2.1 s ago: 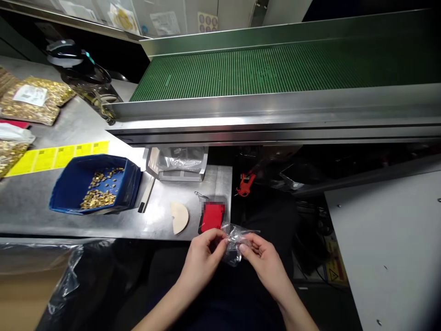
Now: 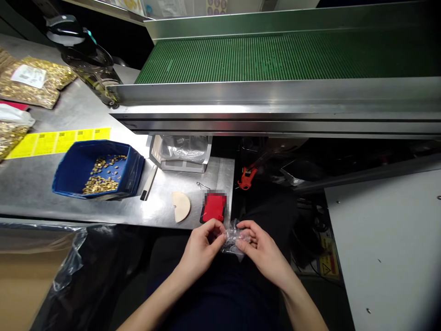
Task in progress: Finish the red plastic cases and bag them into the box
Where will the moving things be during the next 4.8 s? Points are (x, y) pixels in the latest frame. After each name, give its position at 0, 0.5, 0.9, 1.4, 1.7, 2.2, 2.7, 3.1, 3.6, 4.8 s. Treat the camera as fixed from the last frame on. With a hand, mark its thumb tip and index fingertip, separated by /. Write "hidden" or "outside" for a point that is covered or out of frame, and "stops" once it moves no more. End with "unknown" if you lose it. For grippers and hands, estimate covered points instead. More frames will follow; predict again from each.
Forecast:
clear plastic bag: (234, 241) (228, 240) (230, 251) (227, 240) (228, 229) (216, 241) (184, 263) (194, 255) (204, 233) (227, 223)
red plastic case with black rim: (214, 207) (214, 207) (214, 207) (214, 207) (214, 207) (214, 207) (214, 207) (224, 212) (215, 253) (226, 226)
left hand: (227, 235)/(225, 237) (213, 225)/(217, 226) (216, 241)/(218, 252) (223, 246)/(221, 236) (214, 232)/(216, 234) (201, 227)/(197, 238) (178, 260)/(170, 260) (183, 245)/(180, 255) (198, 246)/(202, 243) (238, 253)/(247, 250)
right hand: (239, 239)/(237, 229) (241, 246)/(237, 240) (244, 235)/(236, 227) (228, 239)/(230, 242) (243, 230)/(242, 233) (233, 247)/(229, 244) (214, 230)/(210, 231) (227, 224)/(226, 222) (225, 267)/(227, 272) (233, 236)/(229, 229)

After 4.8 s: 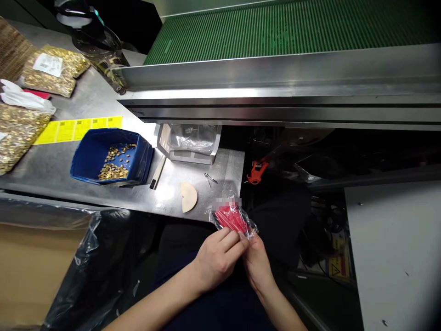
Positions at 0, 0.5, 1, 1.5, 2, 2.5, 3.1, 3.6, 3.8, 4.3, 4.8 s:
clear plastic bag: (233, 217) (223, 209) (221, 211) (222, 207) (221, 229) (226, 205) (222, 200) (231, 204) (240, 203) (231, 236) (209, 268)
red plastic case with black rim: (232, 220) (223, 207) (220, 209) (222, 206) (222, 229) (227, 201) (224, 199) (235, 203) (242, 203) (230, 231) (210, 271)
left hand: (243, 248)/(253, 246) (217, 217)/(218, 213) (213, 202)/(214, 199) (201, 204)/(207, 195) (198, 224)/(211, 227) (212, 202)/(215, 201) (228, 222)/(239, 203) (218, 213)/(219, 198) (239, 221)/(236, 193) (231, 211)/(237, 214) (204, 223)/(222, 235)
right hand: (239, 231)/(235, 223) (231, 224)/(228, 225) (235, 200)/(235, 203) (247, 210)/(240, 205) (241, 220)/(231, 218) (241, 206)/(238, 199) (231, 211)/(230, 199) (247, 196)/(244, 196) (254, 195)/(250, 195) (253, 229)/(248, 237) (221, 255)/(225, 254)

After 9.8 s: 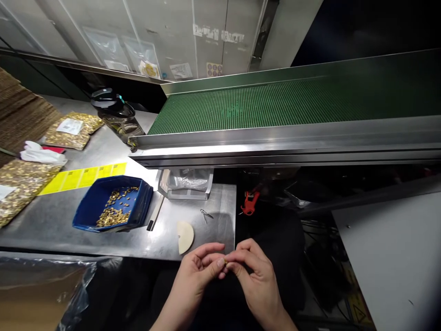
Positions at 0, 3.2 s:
left hand: (227, 260)/(225, 248) outside

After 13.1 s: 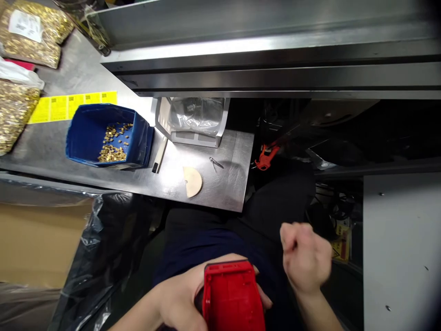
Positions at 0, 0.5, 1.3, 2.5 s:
red plastic case with black rim: (232, 297) (221, 302) (217, 294) (227, 292)
small metal clippers: (216, 164) (213, 163) (218, 259) (225, 261)
left hand: outside/(262, 281) outside/(236, 276) (218, 315)/(236, 266) (244, 308)/(248, 273)
right hand: (301, 236)/(284, 265) (213, 166)/(215, 161) (229, 271)/(219, 260) (236, 271)/(227, 266)

